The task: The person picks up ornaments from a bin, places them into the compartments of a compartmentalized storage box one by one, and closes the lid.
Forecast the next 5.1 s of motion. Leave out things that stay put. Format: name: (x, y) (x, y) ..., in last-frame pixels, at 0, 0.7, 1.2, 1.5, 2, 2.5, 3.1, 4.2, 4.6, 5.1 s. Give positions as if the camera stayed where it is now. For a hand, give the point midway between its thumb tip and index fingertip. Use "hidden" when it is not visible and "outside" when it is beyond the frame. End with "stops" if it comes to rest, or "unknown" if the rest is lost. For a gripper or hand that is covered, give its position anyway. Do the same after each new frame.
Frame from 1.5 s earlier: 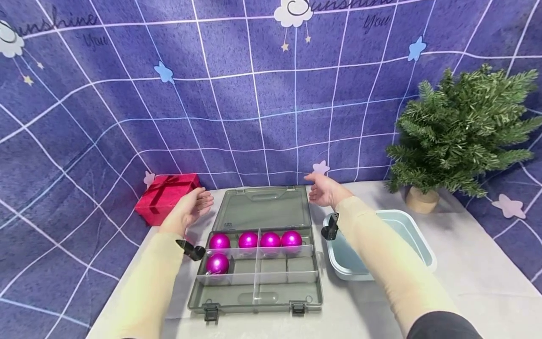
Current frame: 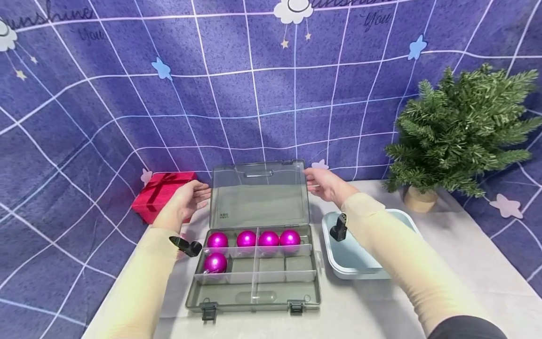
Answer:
gray translucent storage box with hinged lid: (256, 244) (253, 245) (255, 257) (254, 265) stops
left hand: (202, 186) (181, 191) (173, 212) (165, 241) (180, 273) (183, 278) (187, 281) (265, 293) (284, 297) (288, 297)
right hand: (299, 176) (307, 182) (311, 209) (314, 232) (316, 265) (315, 277) (316, 286) stops

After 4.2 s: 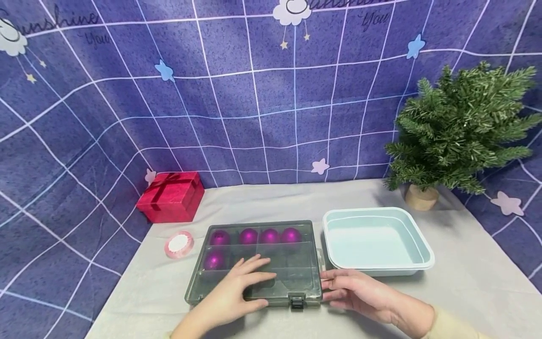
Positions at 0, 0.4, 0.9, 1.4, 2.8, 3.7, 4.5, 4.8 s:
left hand: (266, 289) (285, 293) (288, 294) (292, 296) (293, 298) (293, 298) (287, 296) (286, 297)
right hand: (319, 283) (319, 281) (319, 281) (320, 281) (315, 295) (302, 307) stops

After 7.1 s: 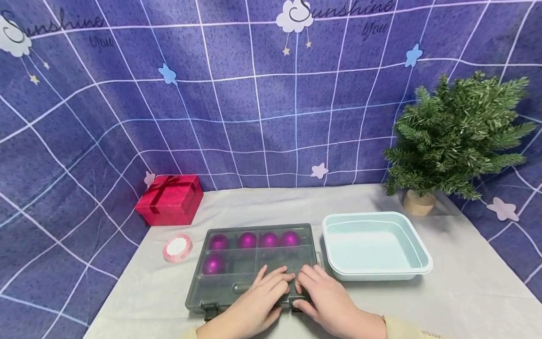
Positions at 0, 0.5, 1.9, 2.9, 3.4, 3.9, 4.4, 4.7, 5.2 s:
right hand: (290, 301) (291, 298) (301, 310) (299, 324) (296, 325) (290, 326) (294, 314) (295, 304) (291, 292)

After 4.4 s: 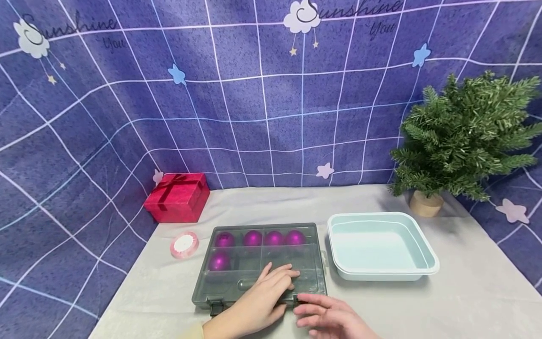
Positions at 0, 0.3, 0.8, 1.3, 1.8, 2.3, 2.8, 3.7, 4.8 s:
left hand: (284, 299) (284, 299) (284, 299) (284, 298) (284, 299) (256, 278) (200, 275) stops
right hand: (299, 312) (299, 301) (295, 289) (295, 288) (294, 290) (296, 289) (297, 290) (239, 304) (214, 319)

